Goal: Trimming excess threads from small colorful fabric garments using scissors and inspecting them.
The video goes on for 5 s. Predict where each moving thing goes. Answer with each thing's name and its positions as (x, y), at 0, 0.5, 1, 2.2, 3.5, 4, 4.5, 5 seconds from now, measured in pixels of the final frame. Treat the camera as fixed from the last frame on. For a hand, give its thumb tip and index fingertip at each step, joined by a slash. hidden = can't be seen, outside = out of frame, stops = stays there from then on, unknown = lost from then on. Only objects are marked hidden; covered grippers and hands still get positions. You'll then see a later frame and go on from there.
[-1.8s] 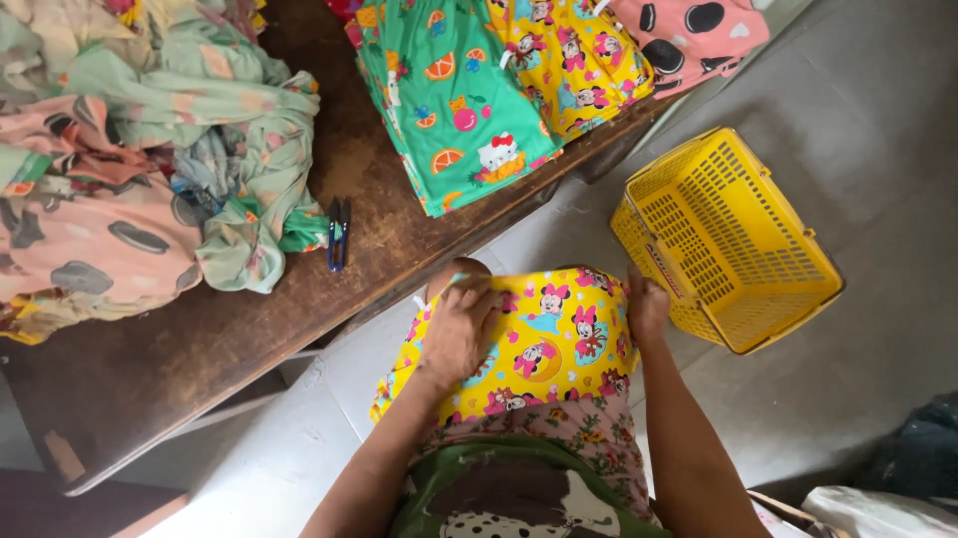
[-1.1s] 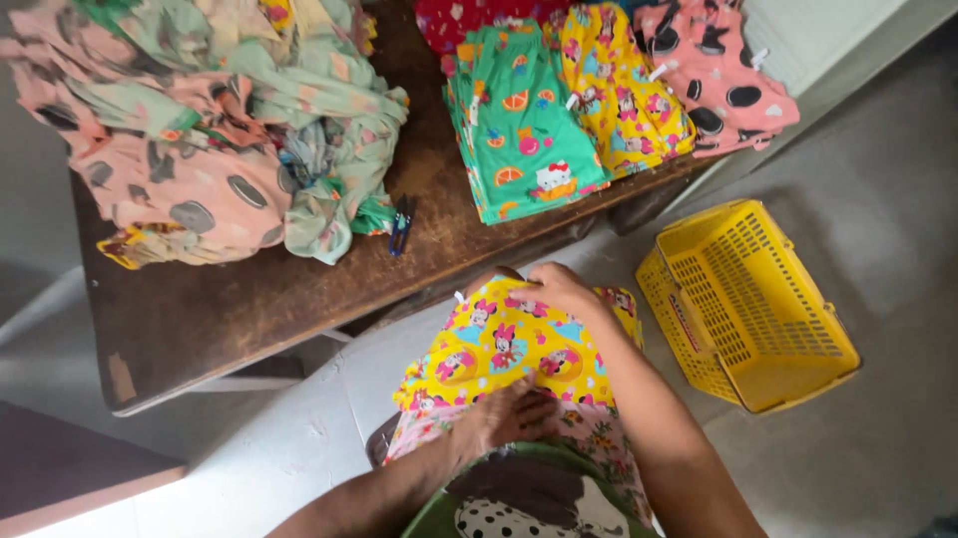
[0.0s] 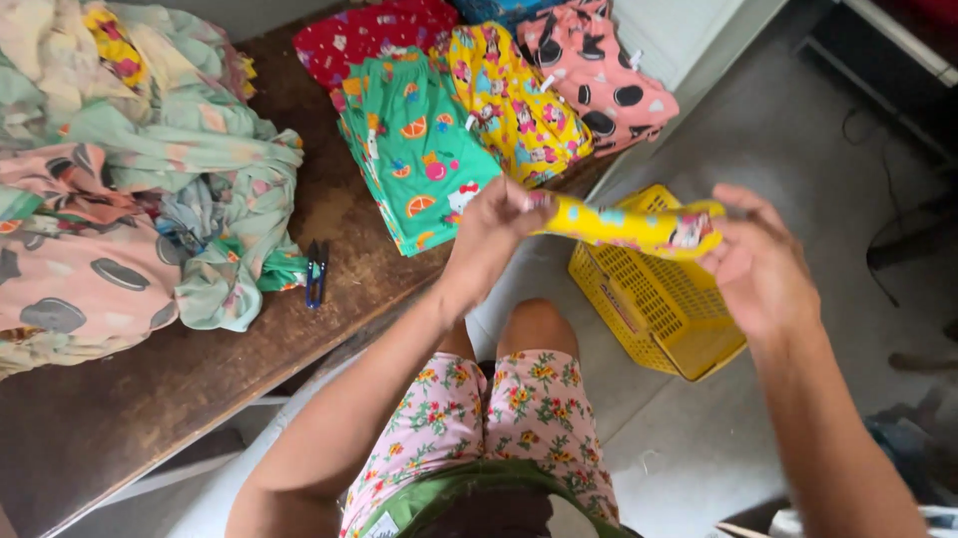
yellow Minnie Mouse shorts: (626, 227) (548, 365) (550, 372) (537, 355) (506, 80) (487, 97) stops
left hand: (551, 205)/(524, 216) (503, 423)/(509, 397) (552, 407)/(546, 357) (528, 362)/(522, 361) (385, 232)/(377, 237) (377, 237)/(367, 238) (341, 242)/(335, 251) (200, 267)/(192, 271)
right hand: (715, 225)/(717, 195) (613, 436)/(615, 421) (533, 316)/(523, 300) (580, 376)/(556, 378) (526, 95)/(536, 94) (528, 104)/(558, 82) (446, 251)/(455, 227) (392, 323)/(389, 300)

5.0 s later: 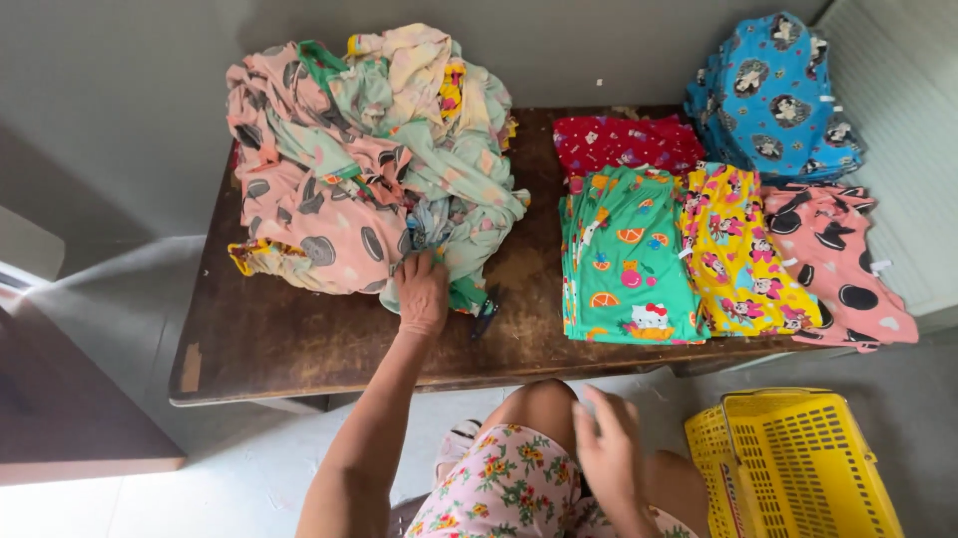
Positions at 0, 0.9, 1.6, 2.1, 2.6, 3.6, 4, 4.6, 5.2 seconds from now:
blue-handled thread snips: (484, 318) (513, 340) (571, 333) (581, 333) (602, 301) (673, 198) (622, 145) (558, 358) (582, 411)
inside-out green fruit-print shorts: (442, 269) (436, 270) (498, 253) (515, 273) (617, 379) (594, 306) (571, 271) (489, 301) (489, 301)
left hand: (444, 278)/(437, 278) (470, 266)/(459, 246) (475, 182)/(484, 173) (444, 196)/(470, 192) unknown
right hand: (581, 410)/(585, 388) (503, 334)/(515, 327) (519, 348)/(551, 330) (532, 339)/(548, 305) (760, 479)/(786, 415) (567, 214)/(581, 181) (512, 150)/(527, 99) (529, 367)/(538, 363) (583, 407)/(586, 412)

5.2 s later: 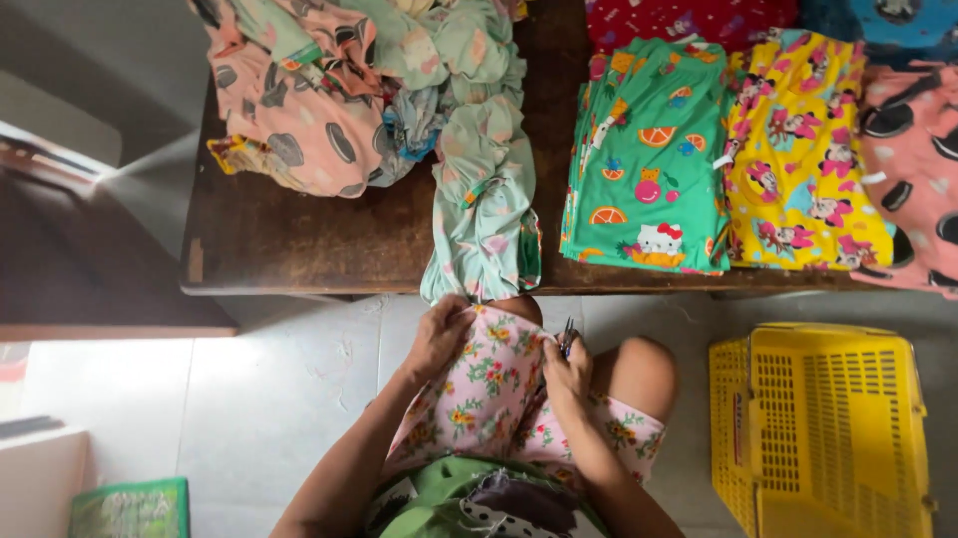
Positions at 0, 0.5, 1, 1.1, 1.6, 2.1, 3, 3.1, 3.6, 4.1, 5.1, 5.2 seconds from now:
blue-handled thread snips: (567, 338) (562, 324) (560, 318) (559, 319) (558, 328) (597, 449) hidden hidden hidden hidden (471, 493) (424, 533)
inside-out green fruit-print shorts: (484, 202) (484, 202) (484, 202) (484, 202) (484, 202) (484, 202) (484, 202) (484, 202) (484, 202) (484, 207) (292, 410) (310, 419)
left hand: (474, 317)/(472, 317) (453, 295)/(446, 291) (458, 371)/(459, 374) (450, 375)/(458, 396) (452, 357)/(452, 364) (521, 430)/(528, 388) (518, 412)/(525, 396) (522, 420)/(534, 403) (481, 394)/(505, 389) (433, 227)/(410, 206) (180, 486)/(194, 469) (194, 509)/(204, 503)
right hand: (553, 340)/(557, 344) (561, 328)/(560, 322) (551, 323)/(547, 323) (549, 324)/(545, 325) (555, 335)/(552, 338) (574, 444)/(591, 418) (685, 461)/(680, 437) (688, 480)/(683, 459) (633, 482)/(628, 473) (576, 443)/(575, 423) (432, 484)/(439, 499) (370, 525)/(386, 512)

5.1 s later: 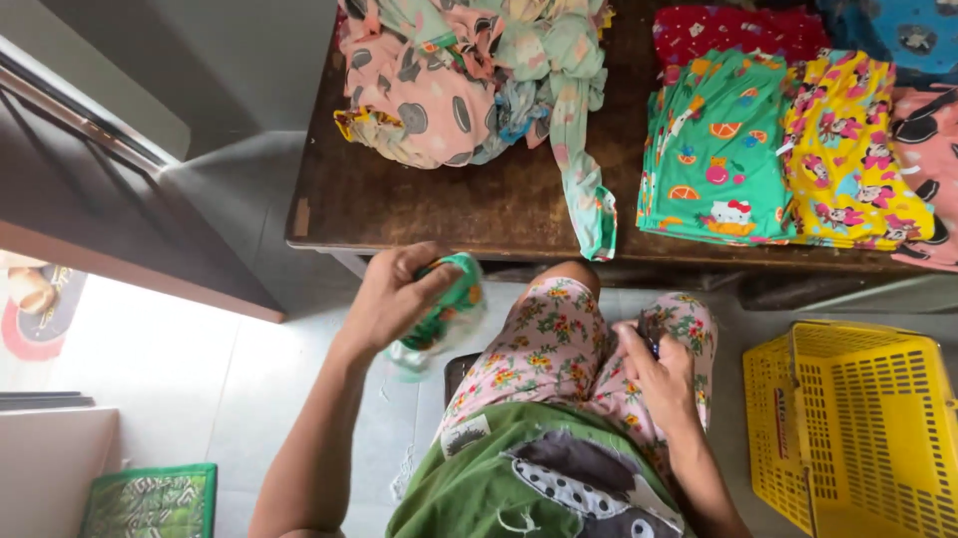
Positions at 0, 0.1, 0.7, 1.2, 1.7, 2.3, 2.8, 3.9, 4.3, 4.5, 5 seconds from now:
blue-handled thread snips: (651, 335) (637, 340) (623, 302) (661, 309) (635, 342) (603, 350) (689, 339) (567, 369) (568, 355) (568, 349) (569, 332)
inside-out green fruit-print shorts: (442, 311) (461, 317) (528, 304) (567, 316) (558, 325) (552, 359) (562, 336) (528, 351) (537, 334) (529, 331) (516, 350)
left hand: (457, 280)/(458, 276) (482, 288)/(484, 288) (487, 287)/(484, 261) (538, 368)/(534, 354) (503, 338)/(520, 311) (493, 376)/(534, 336) (463, 320)/(484, 310) (509, 333)/(534, 320) (500, 308)/(513, 279) (492, 303)/(506, 274) (492, 317)/(506, 289)
right hand: (617, 329)/(615, 349) (590, 335)/(594, 334) (578, 308)/(579, 304) (600, 318)/(598, 316) (589, 338)/(595, 328) (559, 361)/(559, 344) (640, 340)/(633, 315) (530, 371)/(533, 351) (537, 410)/(523, 382) (533, 386)/(511, 377) (525, 345)/(544, 331)

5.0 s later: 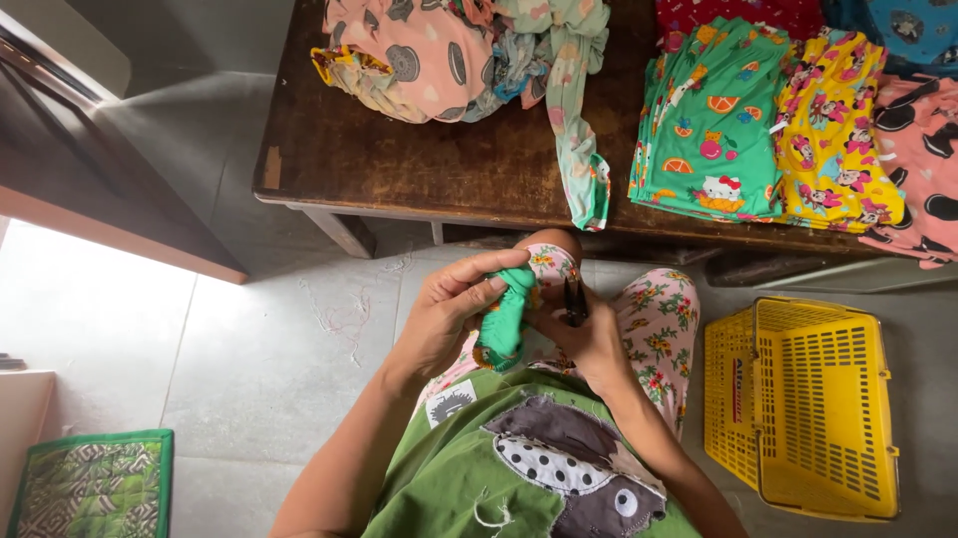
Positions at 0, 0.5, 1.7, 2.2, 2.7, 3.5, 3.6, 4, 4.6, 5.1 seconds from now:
blue-handled thread snips: (573, 299) (636, 308) hidden (699, 338) (583, 237) (512, 270) (543, 246) (582, 238) (579, 243) (540, 313)
inside-out green fruit-print shorts: (504, 317) (526, 315) (640, 347) (557, 340) (534, 327) (504, 320) (512, 311) (529, 304) (531, 306) (533, 327)
left hand: (503, 280)/(517, 251) (456, 276)/(476, 245) (437, 236)/(441, 223) (453, 287)/(451, 289) (423, 281)/(419, 288) (465, 320)/(456, 294) (474, 331)/(472, 315) (457, 288)/(460, 280) (486, 296)/(491, 296) (478, 283)/(483, 292)
right hand: (527, 311)/(546, 297) (607, 326)/(584, 318) unknown

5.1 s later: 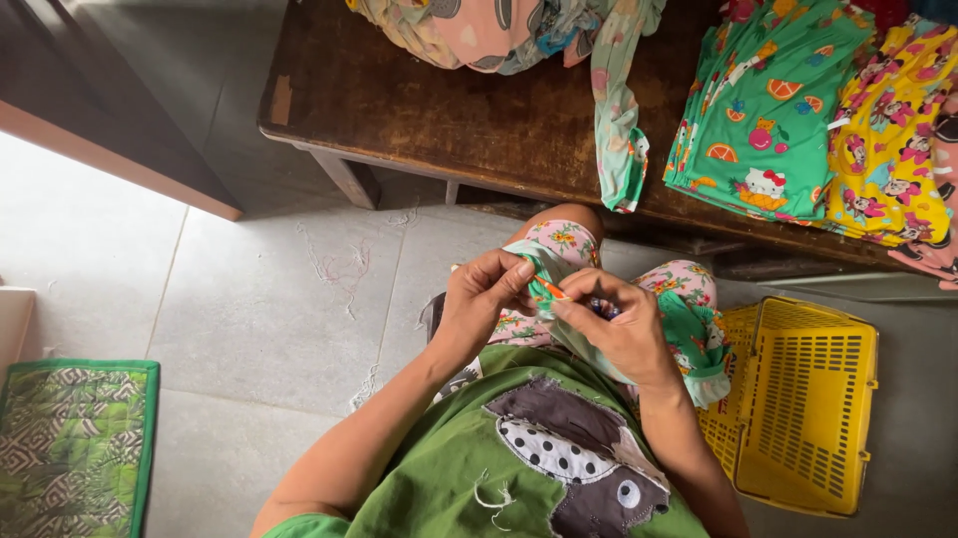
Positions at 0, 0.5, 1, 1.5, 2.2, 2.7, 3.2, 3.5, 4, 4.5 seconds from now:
blue-handled thread snips: (603, 308) (647, 284) (614, 313) (588, 298) (583, 292) (606, 304) (639, 297) (639, 297) (608, 335) (585, 310)
inside-out green fruit-print shorts: (591, 321) (594, 313) (582, 306) (598, 300) (598, 300) (585, 304) (573, 316) (565, 311) stops
left hand: (534, 265)/(535, 275) (558, 310)/(551, 294) (549, 280)/(555, 281) (565, 302)/(573, 288) (562, 300)/(568, 284) (547, 296)/(555, 278) (555, 308)/(566, 306) (563, 309)/(569, 314) (543, 276)/(547, 287) (558, 284)/(565, 280)
right hand: (554, 304)/(566, 301) (600, 281)/(599, 283) (606, 290)/(591, 297) (581, 307)/(589, 336) (587, 301)/(581, 332) (569, 303)/(577, 310) (602, 308)/(590, 305) (587, 291)/(596, 274) (604, 346)/(568, 322) (575, 329)/(567, 343)

